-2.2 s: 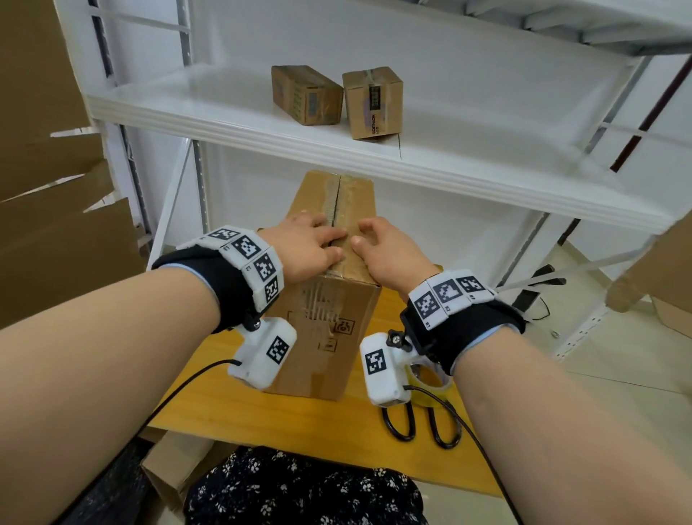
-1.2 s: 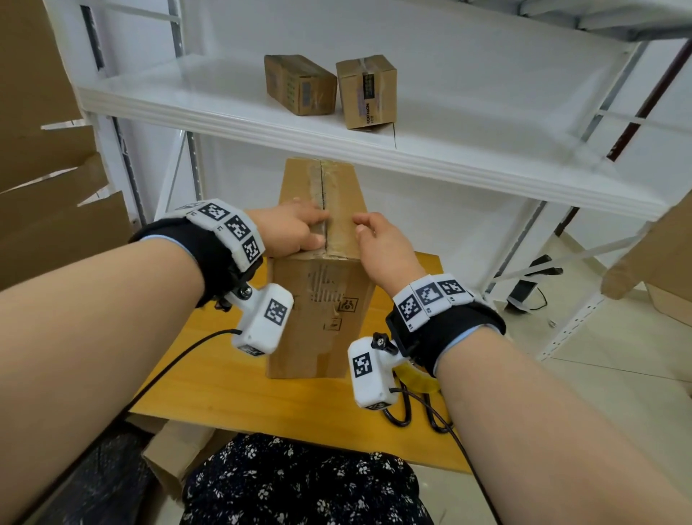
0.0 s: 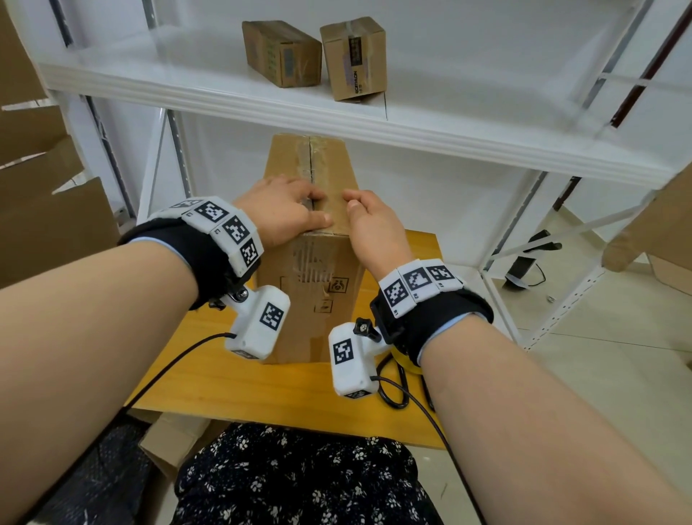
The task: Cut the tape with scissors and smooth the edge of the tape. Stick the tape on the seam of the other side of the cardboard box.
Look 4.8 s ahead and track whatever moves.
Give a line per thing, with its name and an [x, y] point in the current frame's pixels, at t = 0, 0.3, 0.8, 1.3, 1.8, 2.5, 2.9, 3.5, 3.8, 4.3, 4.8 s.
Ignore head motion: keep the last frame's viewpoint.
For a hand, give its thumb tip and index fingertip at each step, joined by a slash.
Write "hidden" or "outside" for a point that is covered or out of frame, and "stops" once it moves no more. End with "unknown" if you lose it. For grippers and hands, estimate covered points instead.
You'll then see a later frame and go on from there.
large cardboard box: [309, 251] [312, 246] [312, 239] [317, 240] stops
roll of clear yellowish tape: [407, 359] [407, 359] [407, 359] [407, 359] [414, 347] [432, 272] [450, 214] [424, 223] [428, 228] [471, 215] [466, 210]
left hand: [331, 217]/[324, 194] [329, 208]/[325, 187] [309, 175]/[323, 166] [334, 201]/[329, 177] [365, 181]/[372, 157] [352, 158]/[365, 148] [381, 198]/[397, 178] [387, 193]/[383, 187] [388, 194]/[387, 201] [355, 183]/[352, 195] [401, 193]/[406, 174]
right hand: [354, 196]/[340, 188] [355, 190]/[341, 183] [356, 185]/[343, 178] [384, 207]/[374, 208] [416, 333]/[417, 330] [442, 266]/[438, 267] [459, 167]/[475, 195] [442, 169]/[460, 197] [445, 172]/[460, 202] [501, 167]/[495, 208] [475, 165]/[485, 202]

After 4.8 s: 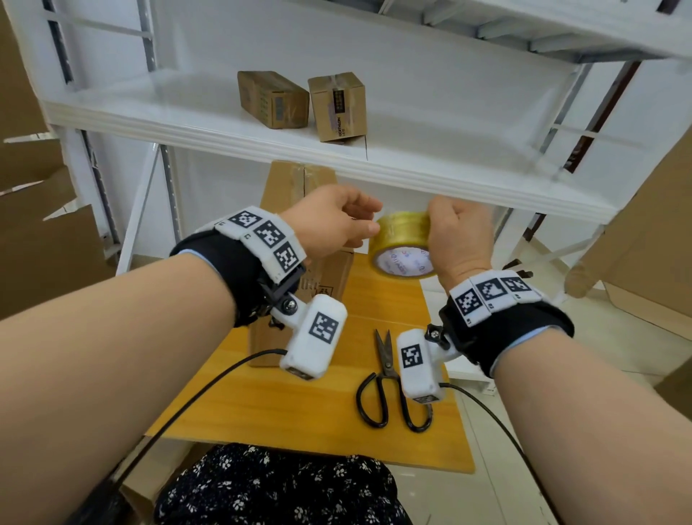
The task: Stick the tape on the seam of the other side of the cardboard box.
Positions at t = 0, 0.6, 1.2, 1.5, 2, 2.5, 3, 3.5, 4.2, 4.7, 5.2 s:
roll of clear yellowish tape: [403, 245] [390, 259] [419, 264] [410, 260] [402, 266] [406, 258] [324, 177] [283, 143] [309, 178] [329, 191] [339, 208]
left hand: [376, 227]/[381, 211] [377, 235]/[371, 232] [348, 219]/[351, 222] [364, 241]/[369, 228] [380, 247]/[376, 243] [375, 247]/[379, 246] [289, 152]/[287, 153] [253, 144]/[251, 157] [228, 219]/[225, 229] [226, 226]/[225, 238] [234, 236]/[233, 247]
right hand: [437, 205]/[445, 236] [422, 219]/[432, 243] [455, 224]/[458, 255] [448, 223]/[453, 250] [433, 226]/[437, 252] [439, 218]/[446, 247] [344, 169]/[357, 142] [311, 190]/[325, 175] [370, 203]/[373, 170] [410, 231]/[387, 184] [408, 246]/[385, 202]

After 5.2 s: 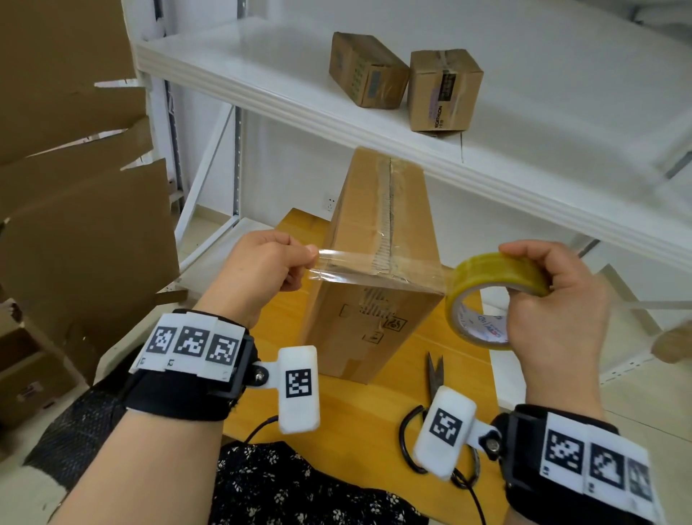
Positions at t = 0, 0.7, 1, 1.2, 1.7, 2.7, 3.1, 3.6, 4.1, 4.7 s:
left hand: [313, 250]/[312, 265] [321, 257]/[317, 272] [325, 259]/[321, 276] [330, 261]/[321, 276] [333, 262]/[323, 279] [317, 227]/[323, 213] [363, 247]/[393, 220] [384, 249]/[395, 219] [402, 256]/[423, 234] [401, 256]/[423, 241]
right hand: [516, 303]/[505, 248] [510, 304]/[500, 252] [510, 305]/[500, 254] [503, 296]/[506, 254] [494, 292]/[500, 262] [492, 288]/[500, 260] [495, 290]/[502, 260] [488, 287]/[492, 255] [476, 281]/[489, 273] [526, 256]/[535, 306]

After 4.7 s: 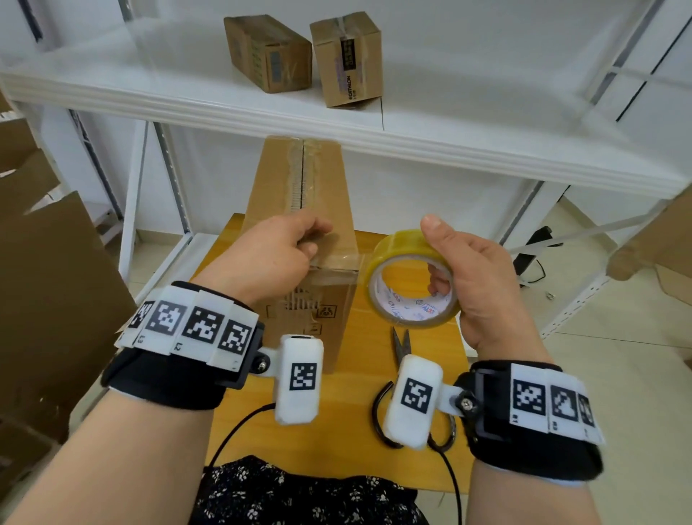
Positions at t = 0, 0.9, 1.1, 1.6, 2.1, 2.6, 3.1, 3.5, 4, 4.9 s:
large cardboard box: [303, 260] [302, 259] [303, 261] [303, 259] [290, 256] [288, 249] [285, 250] [283, 251] [282, 252] [299, 275]
roll of clear yellowish tape: [412, 280] [420, 288] [420, 292] [393, 307] [379, 311] [380, 320] [367, 328] [368, 318] [368, 315] [373, 321]
left hand: [315, 241]/[337, 221] [314, 243]/[335, 220] [317, 242]/[337, 222] [325, 244]/[340, 216] [332, 242]/[347, 211] [345, 272]/[356, 222] [343, 273]/[355, 226] [342, 269]/[351, 217] [341, 273]/[353, 226] [346, 333]/[331, 358]
right hand: [428, 214]/[446, 263] [425, 232]/[445, 269] [425, 237]/[442, 274] [402, 259]/[408, 282] [386, 259]/[388, 290] [376, 268]/[395, 299] [344, 279]/[364, 302] [376, 251]/[372, 277] [391, 261]/[381, 282] [397, 276]/[395, 289]

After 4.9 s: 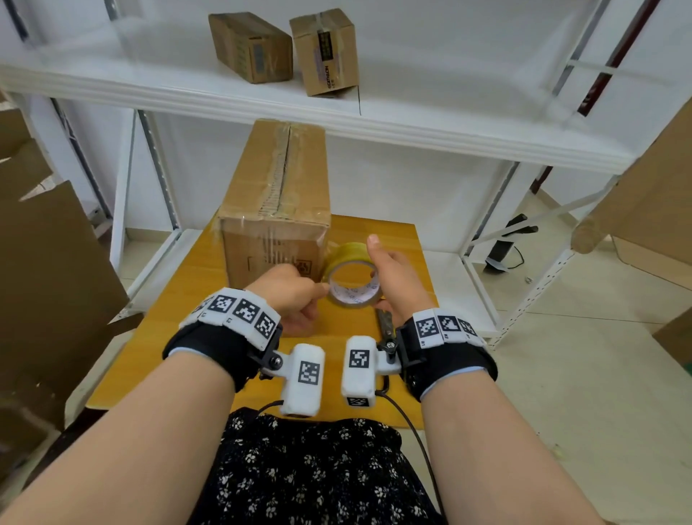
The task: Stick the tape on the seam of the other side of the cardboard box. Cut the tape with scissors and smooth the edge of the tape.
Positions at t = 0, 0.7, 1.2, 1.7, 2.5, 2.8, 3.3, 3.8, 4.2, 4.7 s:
black-handled scissors: [388, 349] [388, 349] [389, 354] [437, 280] [389, 330] [386, 320] [370, 315] [360, 314] [353, 319] [354, 316]
left hand: [329, 284]/[316, 309] [341, 287]/[334, 303] [339, 290]/[332, 304] [347, 293]/[341, 309] [343, 292]/[335, 315] [345, 289]/[336, 315] [349, 291]/[329, 319] [346, 293]/[329, 319] [337, 295]/[324, 313] [335, 294]/[326, 315]
right hand: [371, 232]/[372, 250] [401, 324]/[392, 323] [387, 374]/[403, 359] [444, 231]/[409, 279] [398, 261]/[345, 336] [395, 246]/[348, 326] [381, 242]/[334, 313] [364, 242]/[328, 308] [353, 243]/[321, 313] [355, 238]/[316, 306]

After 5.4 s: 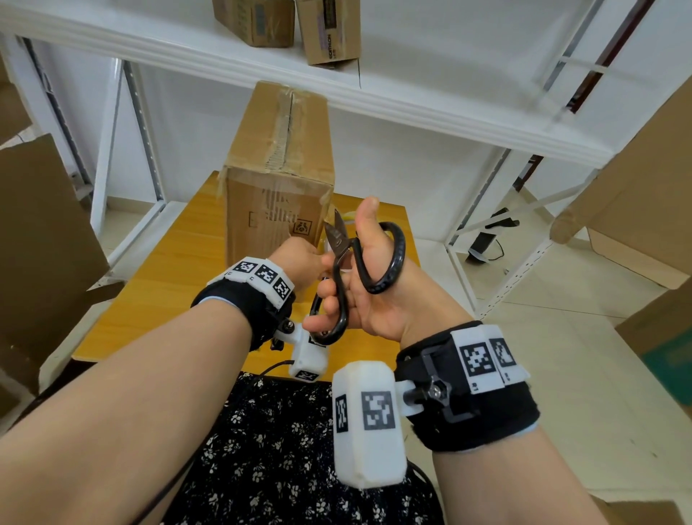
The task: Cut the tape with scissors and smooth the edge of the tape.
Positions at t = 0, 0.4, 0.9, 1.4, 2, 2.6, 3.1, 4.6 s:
roll of clear yellowish tape: [348, 238] [347, 254] [346, 273] [345, 293] [345, 288] [347, 293] [345, 300] [348, 281]
black-handled scissors: [353, 266] [345, 255] [342, 244] [345, 248] [387, 252] [391, 320] stops
left hand: [324, 260]/[322, 276] [328, 261]/[326, 272] [313, 253]/[317, 259] [312, 275]/[324, 285] [331, 278]/[316, 291] [328, 283]/[311, 290] [329, 285]/[320, 296] [329, 273]/[306, 282]
right hand: [361, 192]/[319, 265] [358, 183]/[321, 252] [366, 174]/[319, 241] [352, 177]/[317, 247] [404, 198]/[353, 251] [391, 322]/[394, 330] [347, 272]/[343, 262] [369, 240]/[369, 273]

